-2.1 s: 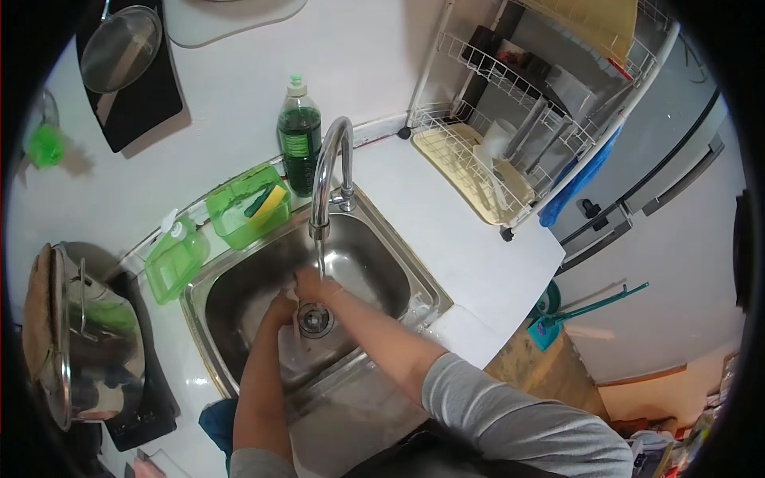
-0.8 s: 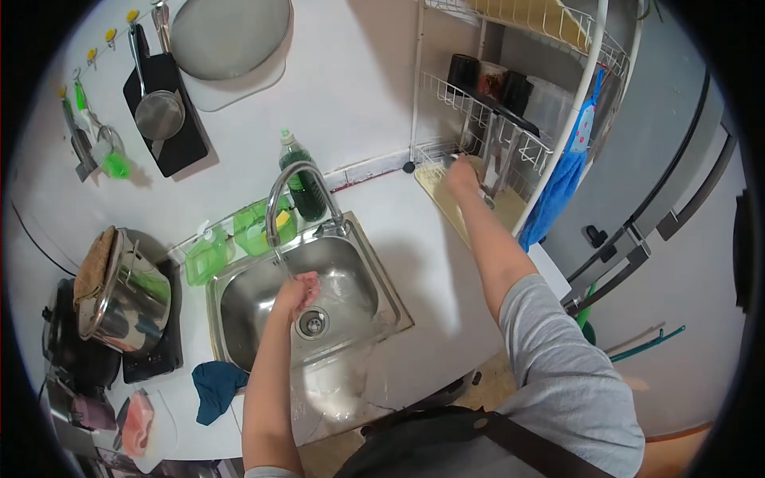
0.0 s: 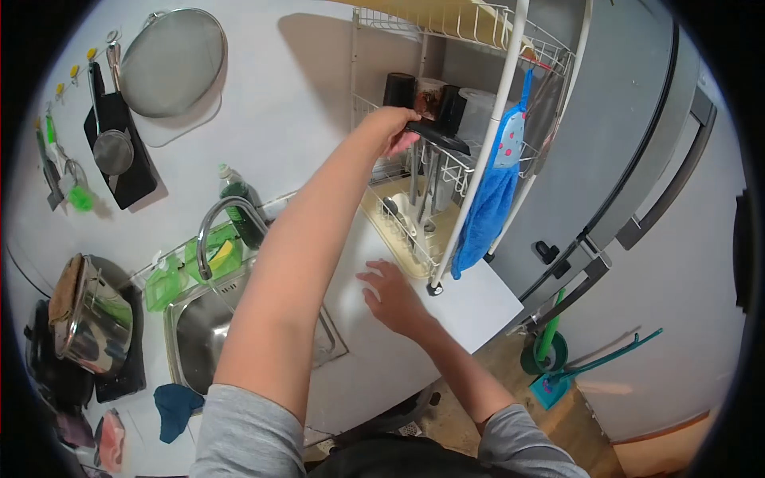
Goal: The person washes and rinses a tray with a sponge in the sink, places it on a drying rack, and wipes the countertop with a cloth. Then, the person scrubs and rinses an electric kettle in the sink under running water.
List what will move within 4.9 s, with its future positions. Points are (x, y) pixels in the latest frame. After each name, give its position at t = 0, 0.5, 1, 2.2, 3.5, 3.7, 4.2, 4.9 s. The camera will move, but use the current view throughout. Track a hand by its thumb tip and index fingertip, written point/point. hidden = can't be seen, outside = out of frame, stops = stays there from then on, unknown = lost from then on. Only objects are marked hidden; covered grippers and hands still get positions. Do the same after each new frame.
black square tray: (438, 135) (289, 133) (415, 212) hidden hidden hidden hidden hidden
left hand: (418, 111)/(410, 122) (270, 141)/(276, 154) (413, 221)/(407, 228) (108, 469)/(114, 461) unknown
right hand: (368, 292)/(363, 275) (412, 125)/(420, 100) (408, 123)/(423, 119) outside/(137, 470) (109, 436)/(106, 430) (114, 459)/(110, 453) (116, 477)/(111, 472) outside

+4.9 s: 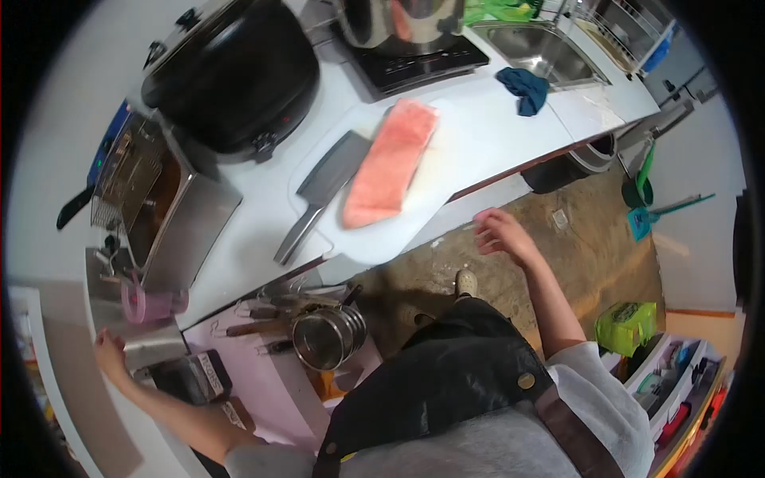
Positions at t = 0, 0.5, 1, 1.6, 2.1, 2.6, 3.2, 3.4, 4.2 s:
white electric kettle body: (483, 180) (483, 180) (483, 180) (483, 180) (483, 180) (452, 196) (466, 203) (489, 218) (642, 229)
white kettle lid: hidden hidden hidden hidden hidden hidden (465, 204) (483, 213) (627, 224)
left hand: (105, 327)/(108, 331) (527, 108)/(522, 105) (591, 67)/(590, 69) (558, 48)/(556, 50) (586, 199)/(581, 187) (528, 334)/(522, 331) (495, 339)/(492, 337) (508, 303)/(502, 295) (619, 255)/(617, 248)
right hand: (484, 220)/(478, 220) (576, 233)/(572, 226) (636, 222)/(633, 221) (638, 197)/(635, 197) (586, 169)/(584, 169) (458, 194)/(460, 190) (467, 185)/(469, 178) (493, 206)/(495, 203) (640, 226)/(634, 228)

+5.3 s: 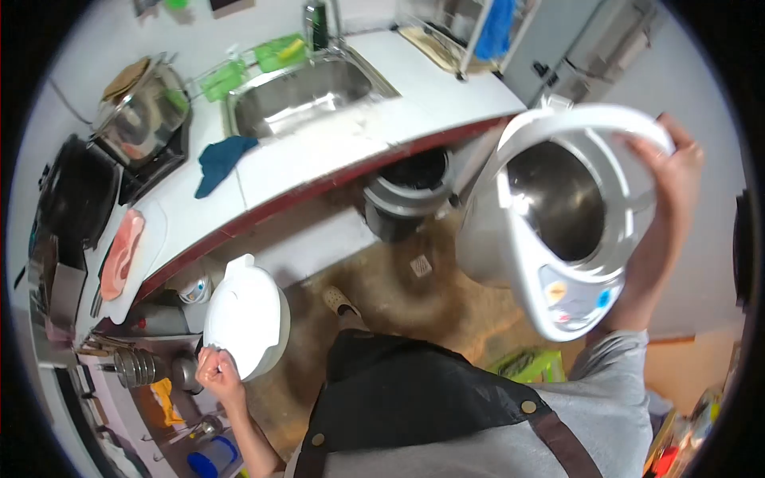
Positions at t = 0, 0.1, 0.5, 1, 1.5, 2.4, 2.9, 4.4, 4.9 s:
white electric kettle body: (552, 215) (524, 141) (295, 15) (253, 50) (296, 47) (306, 65) stops
white kettle lid: (246, 318) (227, 307) (161, 251) (157, 287) (189, 200) (410, 85) (432, 78) stops
chrome swivel faucet: (323, 22) (323, 22) (323, 22) (323, 22) (323, 22) (315, 5) (322, 5) stops
dark blue cloth: (221, 161) (221, 161) (221, 161) (221, 161) (221, 161) (221, 161) (221, 161) (213, 165) (206, 164)
left hand: (222, 354)/(220, 368) (199, 345)/(200, 364) (128, 292)/(135, 318) (140, 334)/(152, 356) (143, 244)/(154, 268) (406, 82)/(403, 82) (351, 100)/(350, 94) (214, 143)/(212, 141) (256, 72)/(252, 69)
right hand: (624, 132)/(635, 128) (625, 9)/(632, 10) unknown

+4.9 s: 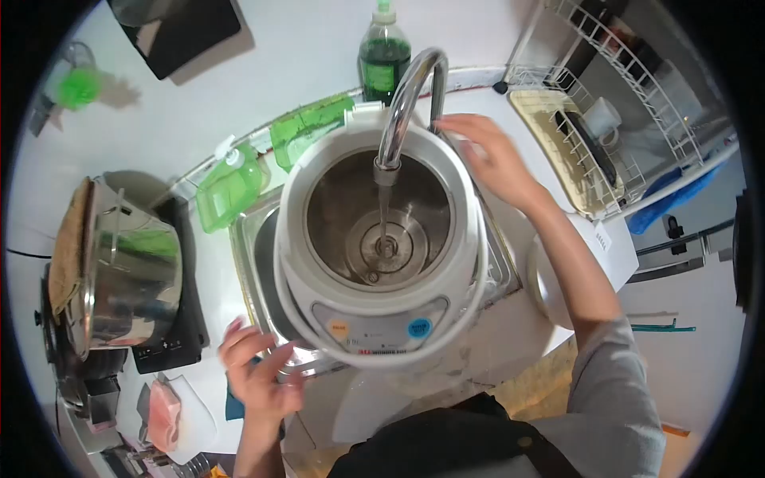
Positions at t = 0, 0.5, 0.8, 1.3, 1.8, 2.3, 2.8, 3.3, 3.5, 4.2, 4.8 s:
white electric kettle body: (382, 237) (372, 239) (368, 265) (342, 231) (326, 287) (298, 304) (304, 296) (245, 306) (222, 309) (347, 283) (363, 284)
white kettle lid: (552, 281) (552, 281) (552, 281) (552, 281) (552, 281) (572, 272) (589, 268) (550, 429) (548, 422) (564, 252) (567, 257)
chrome swivel faucet: (414, 81) (414, 81) (414, 81) (414, 81) (446, 91) (430, 91) stops
left hand: (298, 367)/(283, 346) (409, 375)/(387, 319) (449, 390)/(417, 361) (436, 347)/(384, 307) (427, 390)/(379, 372) (357, 413)/(298, 400) (347, 414)/(290, 402) (345, 415)/(290, 408) (333, 415)/(287, 434) (423, 411)/(361, 389) (221, 345)/(229, 332)
right hand: (468, 143)/(445, 123) (421, 178)/(412, 164) (438, 158)/(422, 159) (372, 163)/(363, 162) (464, 136)/(427, 150) (548, 313)/(570, 298) (654, 313)/(643, 292) outside/(625, 452) outside/(626, 454) (550, 304)/(570, 284) (409, 358)/(425, 268)

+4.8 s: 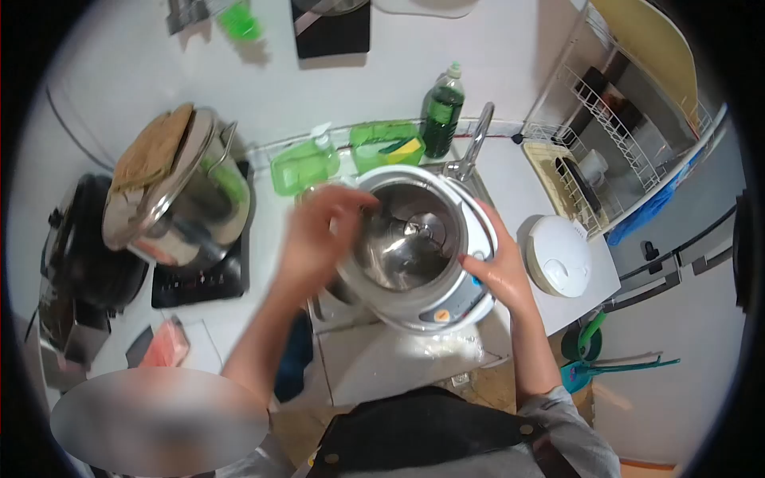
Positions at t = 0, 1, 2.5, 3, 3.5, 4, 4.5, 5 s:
white electric kettle body: (412, 247) (434, 233) (375, 260) (370, 261) (365, 261) (364, 259) (358, 263) (355, 260)
yellow and green sponge: (402, 149) (375, 120) hidden hidden hidden hidden (389, 253) (384, 248)
left hand: (356, 212)/(367, 205) (373, 121)/(369, 114) (388, 285)/(384, 291) (398, 239)/(412, 247) (397, 267)/(404, 265) (406, 240)/(412, 242) (391, 257)/(393, 246) (422, 239)/(420, 225)
right hand: (466, 258)/(479, 202) (467, 241)/(471, 190) (362, 199)/(358, 183) (370, 198)/(363, 183) (363, 198)/(356, 188) stops

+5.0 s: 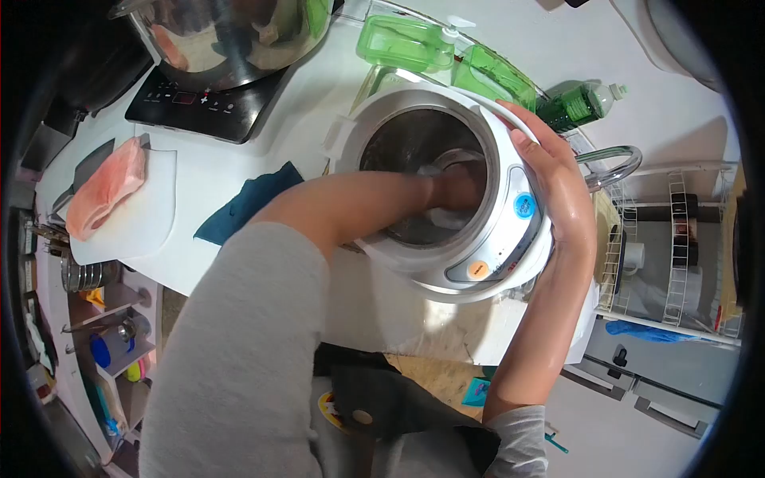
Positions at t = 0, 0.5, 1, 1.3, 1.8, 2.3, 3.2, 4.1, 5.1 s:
white electric kettle body: (442, 189) (445, 192) (455, 200) (455, 200) (480, 221) (512, 233) (505, 230) (489, 221) (446, 197)
yellow and green sponge: (447, 186) (455, 179) (468, 169) hidden hidden hidden hidden hidden hidden
left hand: (476, 200)/(482, 185) (490, 186)/(497, 194) (486, 113)/(501, 118) (449, 208)/(451, 208) (397, 216)/(398, 201) (427, 181)/(428, 168) (421, 214)/(426, 199) (476, 211)/(475, 210) (468, 161)/(487, 160)
right hand: (514, 130)/(501, 112) (517, 135)/(503, 114) (517, 136)/(502, 114) (519, 142)/(505, 116) (520, 151)/(516, 118) (515, 175)/(499, 154) (530, 168)/(507, 136) (525, 148)/(510, 127) (517, 134)/(498, 112)

